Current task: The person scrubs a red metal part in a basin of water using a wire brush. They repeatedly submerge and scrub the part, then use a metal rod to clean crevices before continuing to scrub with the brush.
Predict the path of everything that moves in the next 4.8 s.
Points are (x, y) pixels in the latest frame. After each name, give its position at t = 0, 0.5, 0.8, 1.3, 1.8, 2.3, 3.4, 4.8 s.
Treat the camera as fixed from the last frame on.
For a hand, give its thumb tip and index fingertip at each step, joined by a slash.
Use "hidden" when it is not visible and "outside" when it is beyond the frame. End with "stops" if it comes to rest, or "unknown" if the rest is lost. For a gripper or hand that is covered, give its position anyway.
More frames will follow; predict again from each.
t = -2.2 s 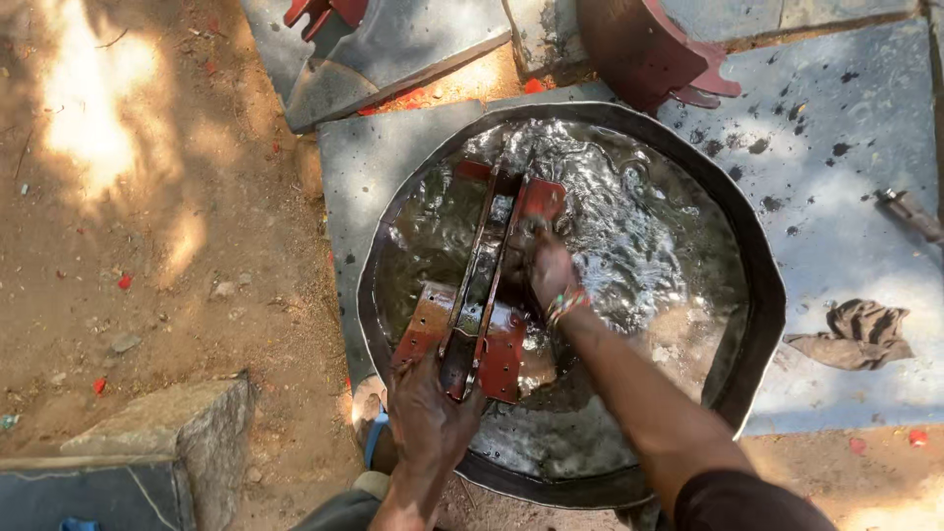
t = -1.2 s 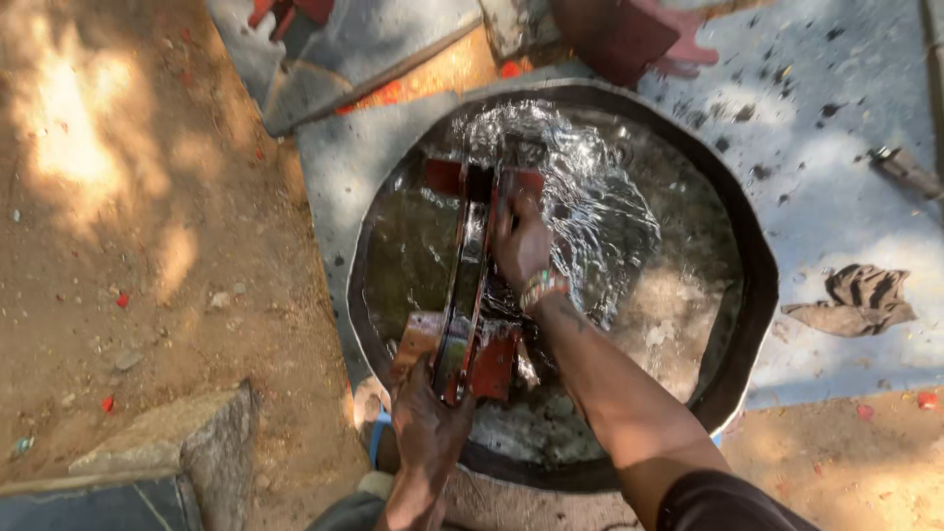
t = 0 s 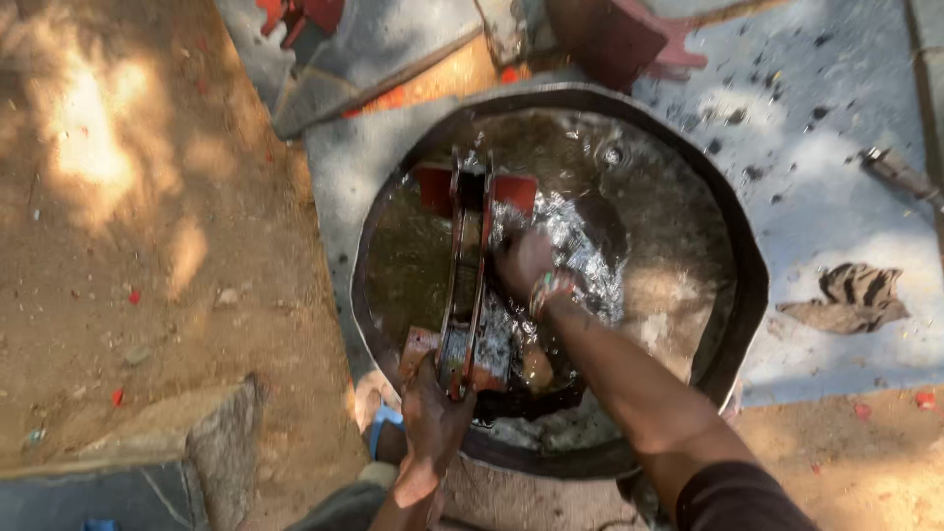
red metal brake shoe: (466, 273) (465, 275) (469, 269) (468, 270) (462, 261) (467, 256) (487, 248) (486, 266)
small dark scrubber: (504, 257) (531, 240) (507, 240) (503, 227) (484, 343) (547, 295) (487, 311) (503, 377)
left hand: (470, 381)/(443, 351) (471, 382)/(451, 352) (471, 380)/(438, 344) (476, 380)/(444, 349) (414, 354)/(403, 352) (430, 352)/(444, 349) (469, 352)/(485, 351) (486, 371)/(505, 360)
right hand: (496, 246)/(509, 245) (521, 243)/(527, 238) (501, 240)/(505, 234) (502, 250)/(507, 248) (494, 345)/(493, 334) (536, 311)/(543, 295) (484, 310)/(495, 312) (512, 383)/(523, 371)

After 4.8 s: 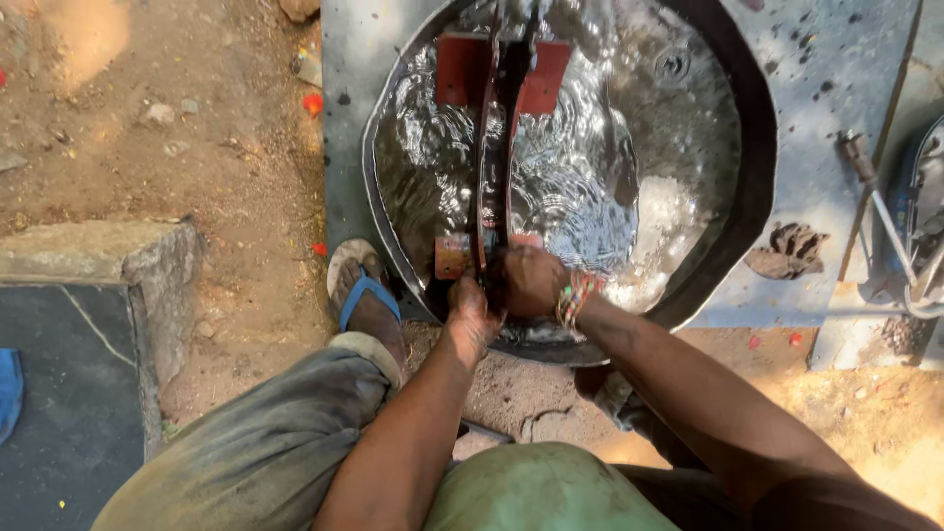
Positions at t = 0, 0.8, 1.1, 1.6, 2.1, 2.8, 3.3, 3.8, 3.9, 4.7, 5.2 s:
red metal brake shoe: (497, 155) (484, 179) (514, 179) (524, 181) (568, 214) (595, 228) (593, 219) (587, 225) (584, 221) (587, 210) (580, 208)
small dark scrubber: (496, 276) (547, 254) (583, 226) (524, 134) (535, 198) (552, 214) (510, 170) (521, 184) (515, 177) hidden hidden
left hand: (477, 267)/(497, 260) (531, 279)/(559, 310) (563, 268)/(554, 264) (531, 182)/(517, 146) (580, 229)/(560, 224) (608, 239)/(566, 265) (540, 206)/(522, 184) (562, 230)/(526, 207) (551, 228)/(520, 196) (585, 227)/(569, 215) (590, 231)/(561, 206)
right hand: (505, 282)/(517, 272) (577, 281)/(569, 277) (603, 247)/(591, 230) (593, 249)/(597, 239) (624, 250)/(623, 240) (670, 267)/(673, 248) (663, 263)/(668, 243) (654, 267)/(661, 249) stops

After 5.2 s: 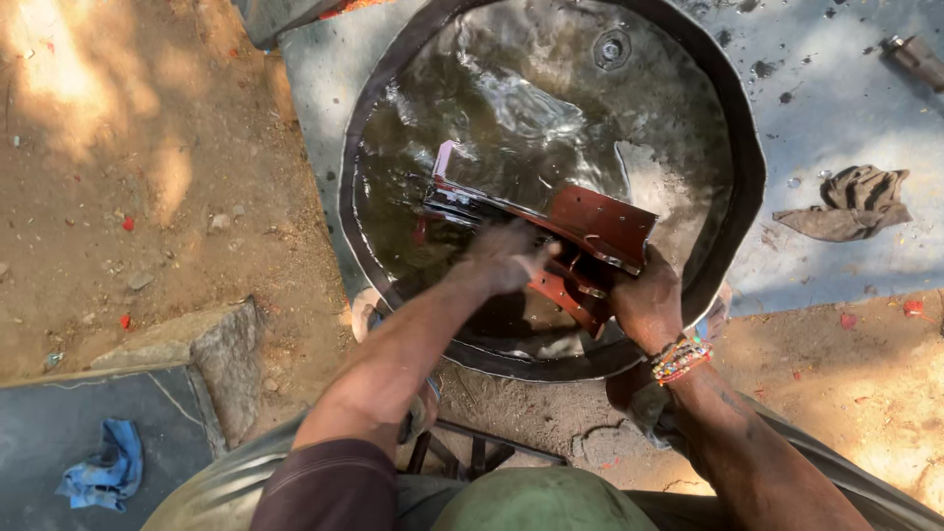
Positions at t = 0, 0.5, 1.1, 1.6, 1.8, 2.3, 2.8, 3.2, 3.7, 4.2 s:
small dark scrubber: hidden (449, 211) (441, 208) hidden hidden hidden (437, 211) (480, 221) (472, 221) (463, 220)
left hand: (554, 251)/(534, 231) (504, 263)/(462, 213) (475, 275)/(456, 215) (504, 281)/(479, 243) (544, 305)/(519, 260) (529, 303)/(520, 245) (484, 283)/(446, 222) (518, 292)/(498, 223) (535, 286)/(523, 246) (462, 259)/(457, 230)

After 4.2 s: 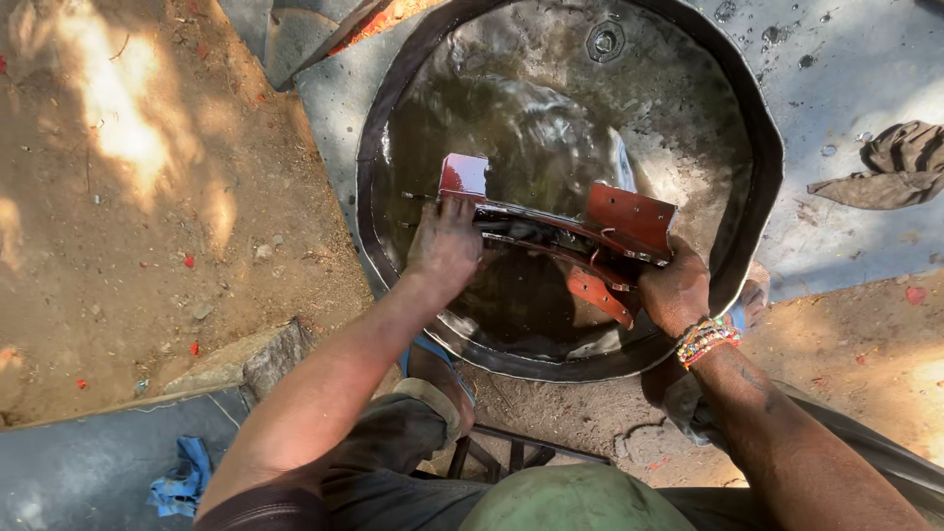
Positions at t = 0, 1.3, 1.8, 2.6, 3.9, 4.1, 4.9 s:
small dark scrubber: (479, 218) (455, 231) (436, 238) (457, 229) (465, 234) (533, 249) (379, 248)
left hand: (481, 257)/(474, 229) (447, 261)/(449, 237) (423, 262)/(423, 244) (478, 290)/(478, 233) (488, 277)/(478, 251) (537, 274)/(541, 256) (388, 241)/(380, 239)
right hand: (649, 261)/(654, 238) (635, 266)/(643, 242) (641, 270)/(649, 244) (634, 265)/(646, 242) (629, 273)/(635, 251) (630, 270)/(637, 250) (637, 268)/(643, 248)

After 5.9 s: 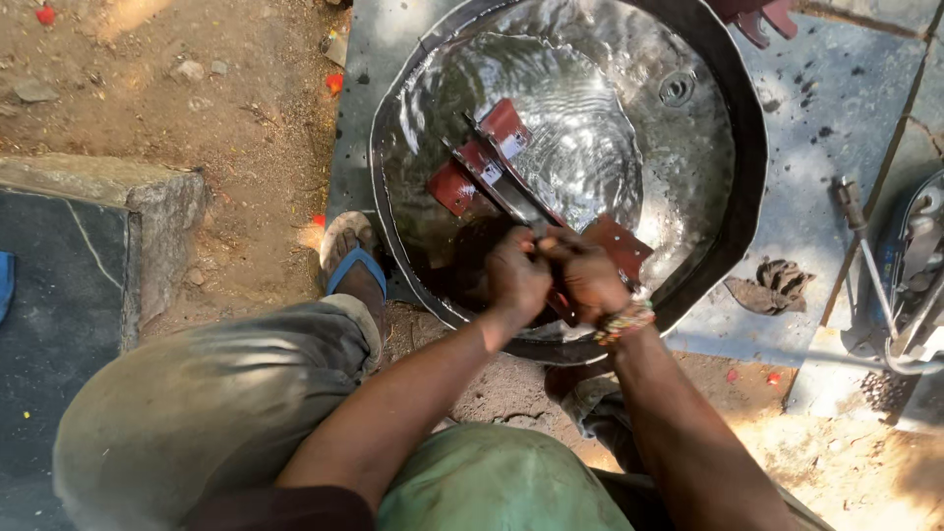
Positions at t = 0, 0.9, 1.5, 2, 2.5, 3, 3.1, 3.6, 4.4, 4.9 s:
red metal brake shoe: (534, 209) (537, 211) (543, 197) (540, 201) (540, 174) (556, 166) (554, 170) (553, 182) (551, 184) (546, 188)
small dark scrubber: (543, 245) (511, 209) (555, 256) (529, 194) (513, 183) (497, 241) (505, 231) (584, 139) (557, 231) (605, 166)
left hand: (551, 249)/(551, 237) (490, 171)/(468, 142) (513, 229)/(484, 228) (516, 281)/(531, 294) (483, 250)/(489, 264) (477, 239)/(479, 235) (475, 239)/(476, 234) (474, 240)/(477, 239) (475, 241)/(481, 236) (472, 246)/(486, 245)
right hand: (546, 238)/(542, 229) (520, 216)/(513, 203) (550, 260)/(556, 247) (527, 199)/(528, 191) (511, 185)/(516, 186) (496, 237)/(493, 229) (507, 220)/(501, 211) (578, 142)/(577, 126) (570, 221)/(566, 211) (603, 172)/(612, 161)

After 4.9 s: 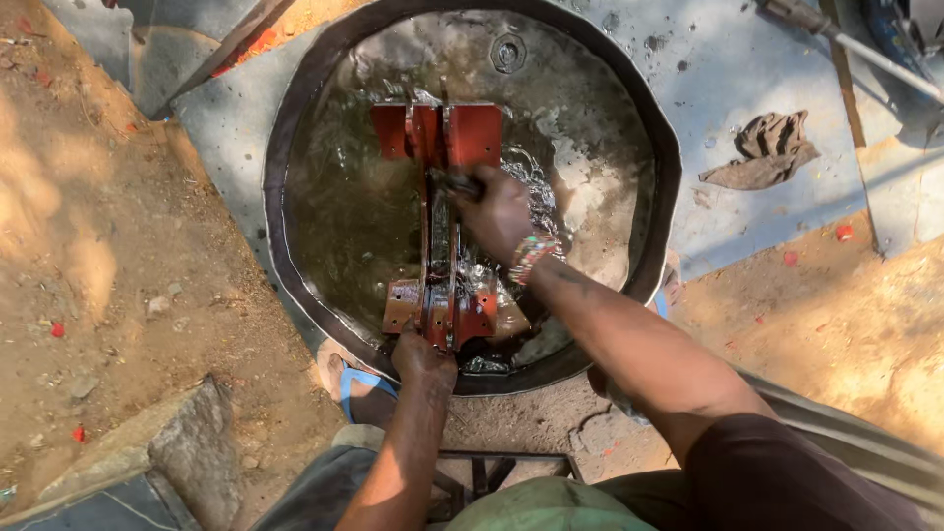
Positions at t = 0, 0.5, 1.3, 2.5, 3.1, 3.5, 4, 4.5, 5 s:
red metal brake shoe: (440, 224) (437, 208) (441, 205) (436, 201) (437, 204) (445, 202) (435, 207) (443, 202) (444, 193)
small dark scrubber: (460, 184) (441, 226) (432, 329) (424, 309) (440, 301) (450, 317) (435, 334) (428, 336) (422, 319)
right hand: (462, 192)/(464, 175) (449, 243)/(457, 245) (440, 348)/(442, 337) (423, 317)/(426, 303) (469, 322)/(467, 302) (465, 331)/(454, 315) (458, 344)/(448, 330) (441, 342)/(437, 332) (427, 337)/(435, 321)

